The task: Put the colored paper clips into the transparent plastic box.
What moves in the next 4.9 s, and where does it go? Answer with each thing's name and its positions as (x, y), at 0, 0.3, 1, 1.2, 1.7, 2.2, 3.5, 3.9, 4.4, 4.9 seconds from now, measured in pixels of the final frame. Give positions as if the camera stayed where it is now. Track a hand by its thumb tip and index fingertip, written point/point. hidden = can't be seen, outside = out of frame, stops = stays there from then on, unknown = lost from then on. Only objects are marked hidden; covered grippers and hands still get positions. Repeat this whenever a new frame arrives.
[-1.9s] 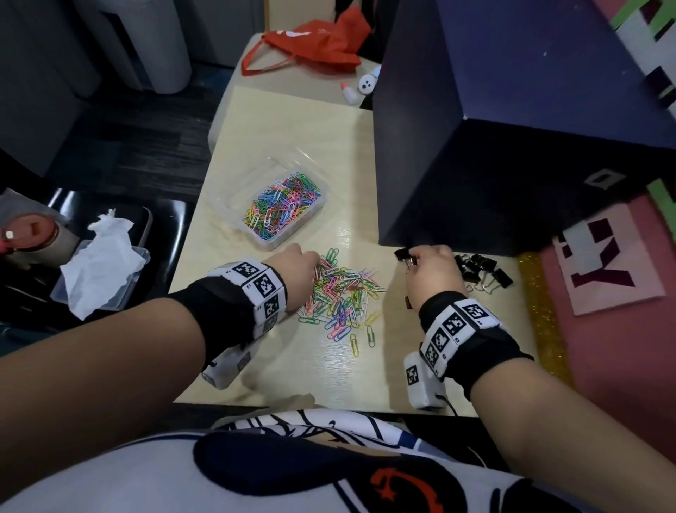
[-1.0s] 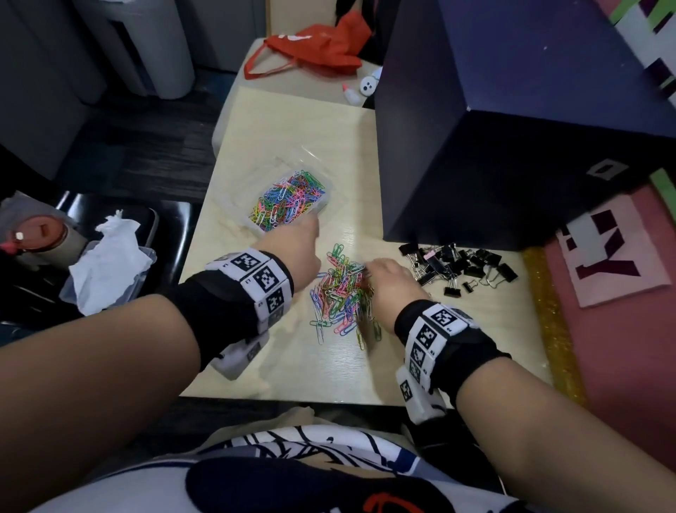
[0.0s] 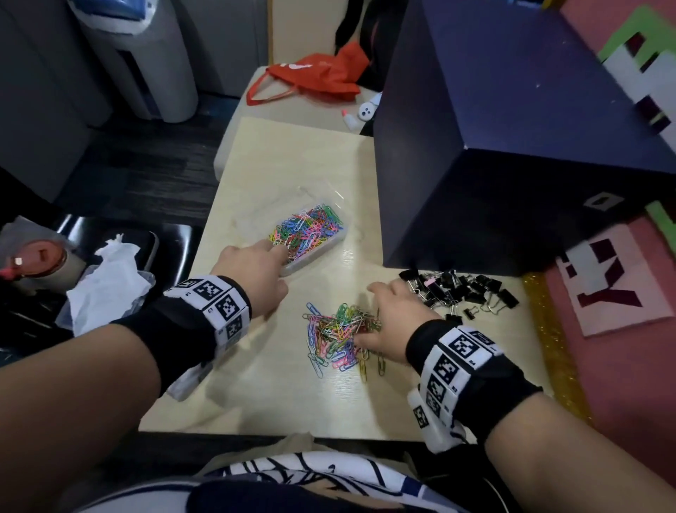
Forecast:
transparent plastic box: (296, 224) (310, 240) (316, 241) stops
bunch of colored paper clips: (341, 334) (339, 336) (342, 323) (343, 311) (326, 245) (318, 252) stops
small bunch of colored paper clips: hidden hidden hidden hidden (335, 319) (335, 319) (332, 252) hidden hidden hidden
left hand: (283, 275)/(283, 261) (277, 280)/(282, 264) (319, 325)/(322, 306) (317, 309)/(316, 304) (308, 249)/(313, 229) (300, 286)/(308, 274) (309, 260)/(306, 258) (306, 286)/(315, 276) (292, 323)/(306, 298) (287, 331)/(313, 298)
right hand: (355, 339)/(370, 287) (355, 366)/(365, 309) (357, 321)/(351, 310) (357, 300)/(352, 292) (350, 239)/(348, 230) (362, 263)/(352, 261) (337, 256)/(333, 249) (387, 290)/(386, 280) (381, 362)/(379, 323) (327, 360)/(331, 295)

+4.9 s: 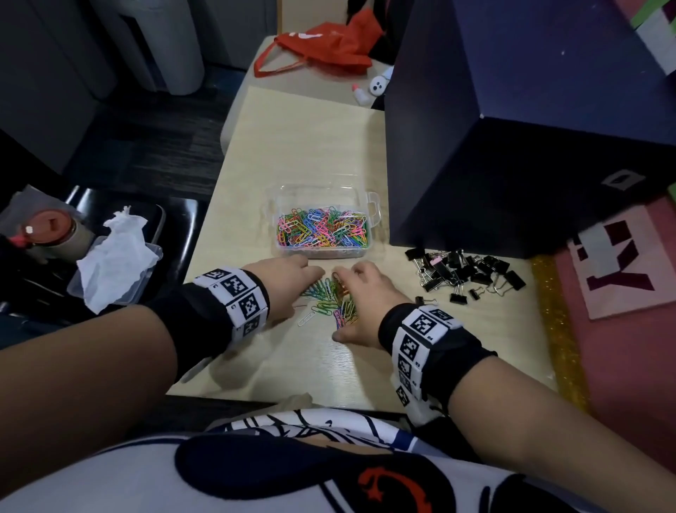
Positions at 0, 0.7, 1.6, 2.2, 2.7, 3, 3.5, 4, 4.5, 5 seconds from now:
small bunch of colored paper clips: (333, 299) (353, 263) hidden hidden hidden hidden hidden hidden hidden hidden
bunch of mostly green paper clips: hidden (325, 300) (324, 297) (344, 259) hidden hidden hidden hidden hidden hidden
left hand: (291, 304)/(318, 273) (302, 274)/(300, 278) (295, 329)/(300, 296) (292, 288)/(292, 288) (312, 224)/(307, 224) (309, 287)/(312, 276) (303, 281)/(305, 281) (315, 242)/(316, 233) (319, 306)/(316, 296) (314, 308)/(319, 306)
right hand: (331, 333)/(336, 270) (356, 261)/(350, 262) (326, 308)/(323, 285) (351, 260)/(342, 253) (350, 318)/(353, 279) (351, 297)/(342, 283) (352, 282)/(353, 273) (349, 276)/(336, 259) (350, 322)/(349, 297) (367, 309)/(362, 302)

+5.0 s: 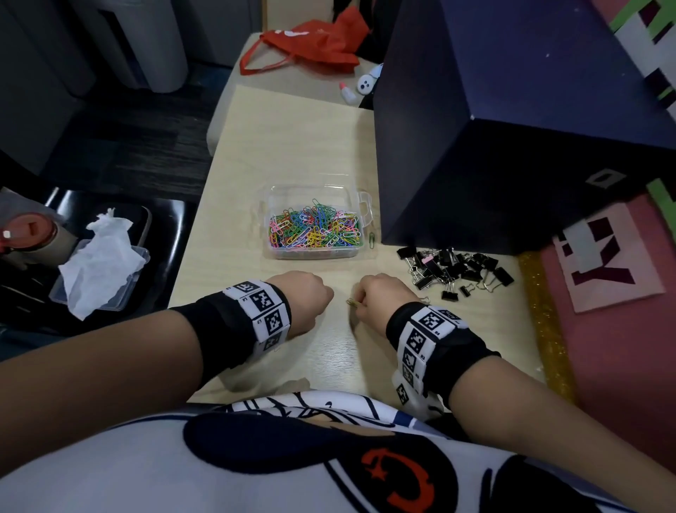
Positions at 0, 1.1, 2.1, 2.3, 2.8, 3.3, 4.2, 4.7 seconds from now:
transparent plastic box: (314, 217) (314, 217) (314, 217) (314, 217) (314, 217) (312, 236) (301, 244) (312, 246)
left hand: (307, 309)/(312, 307) (322, 256)/(328, 215) (321, 256)/(325, 212) (318, 254)/(316, 212) (322, 246)/(312, 201) (291, 217)/(275, 227) (235, 241)/(240, 242) (278, 277)/(267, 274)
right hand: (360, 308)/(356, 302) (380, 260)/(369, 249) (368, 256)/(373, 257) (354, 227)/(353, 225) (341, 248)/(337, 227) (356, 271)/(346, 256) (385, 255)/(374, 246) (374, 262)/(375, 267)

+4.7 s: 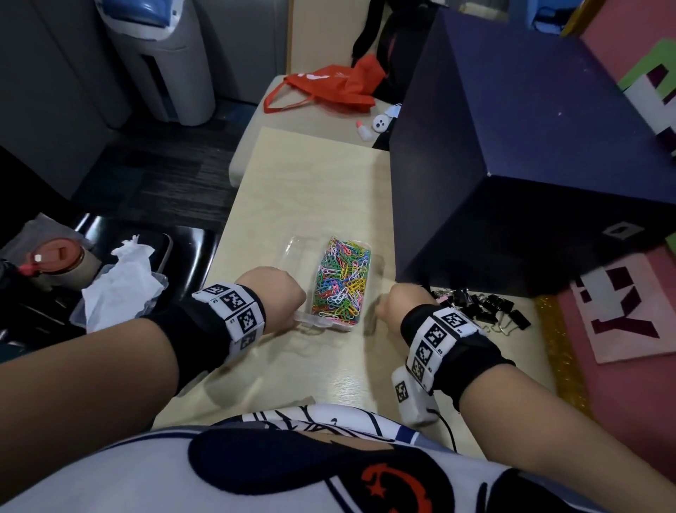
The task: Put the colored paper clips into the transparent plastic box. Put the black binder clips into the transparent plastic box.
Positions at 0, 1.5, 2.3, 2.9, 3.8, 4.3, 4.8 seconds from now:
transparent plastic box: (327, 282) (313, 251) (347, 254) (372, 249) stops
bunch of black binder clips: (481, 308) (481, 308) (405, 321) (403, 329) (386, 329) (370, 337) (370, 337)
black binder clip: hidden hidden hidden hidden hidden (362, 251) (341, 273)
black binder clip: hidden hidden hidden hidden hidden (409, 330) (412, 310)
left hand: (293, 313)/(282, 309) (257, 261)/(246, 264) (323, 292)/(315, 283) (370, 326)/(386, 303) (350, 320)/(368, 308) (339, 251)/(347, 237) (337, 295)/(345, 276)
right hand: (388, 301)/(389, 305) (375, 294)/(378, 288) (386, 339)/(405, 299) (477, 308)/(504, 293) (409, 337)/(402, 316) (423, 334)/(414, 322) (424, 321)/(421, 313)

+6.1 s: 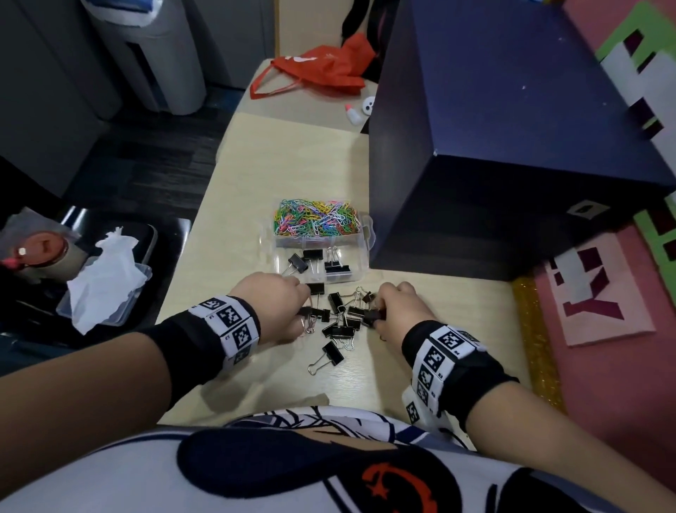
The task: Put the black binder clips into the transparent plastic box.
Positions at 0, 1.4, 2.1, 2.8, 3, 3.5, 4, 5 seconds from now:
bunch of black binder clips: (340, 314) (345, 316) (341, 318) (353, 256) (322, 264) stops
black binder clip: (331, 354) (331, 354) (331, 354) (331, 354) (331, 354) (331, 354) (331, 354) (316, 343)
black binder clip: hidden hidden hidden (369, 324) (369, 324) (366, 311) (356, 262) hidden
pink binder clip: hidden (316, 317) (316, 317) (316, 317) (316, 317) (307, 311) (300, 307) (293, 268)
left hand: (303, 313)/(297, 297) (314, 291)/(305, 275) (285, 317)/(310, 305) (302, 252)/(296, 224) (309, 286)/(311, 277) (299, 311)/(300, 308) (286, 310)/(294, 304) (306, 333)/(315, 319)
right hand: (380, 321)/(378, 309) (382, 324)/(385, 304) (343, 339)/(333, 294) (340, 268)/(347, 224) (346, 296)/(345, 271) (378, 326)/(356, 306) (356, 264)/(347, 254) (385, 331)/(376, 317)

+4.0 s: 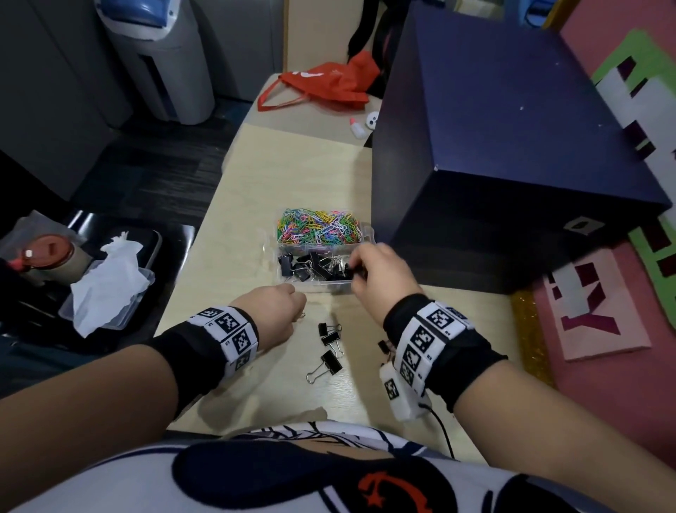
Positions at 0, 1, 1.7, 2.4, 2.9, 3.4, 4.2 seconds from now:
transparent plastic box: (320, 249) (320, 249) (320, 249) (320, 249) (321, 281) (324, 313) (339, 347)
black binder clip: (330, 364) (314, 348) (299, 343) (312, 339) (360, 303) hidden hidden
pink binder clip: (301, 314) (295, 275) stops
left hand: (287, 317)/(294, 311) (306, 341)/(315, 327) (288, 328)/(296, 326) (278, 290)/(288, 280) (292, 272)/(296, 246) (292, 279)/(268, 292) (299, 334)/(284, 365)
right hand: (357, 273)/(348, 263) (384, 341)/(376, 326) (338, 266)/(342, 248) (327, 353)/(313, 336) (346, 308)/(354, 291) (373, 317)/(378, 329) (388, 357)/(372, 337)

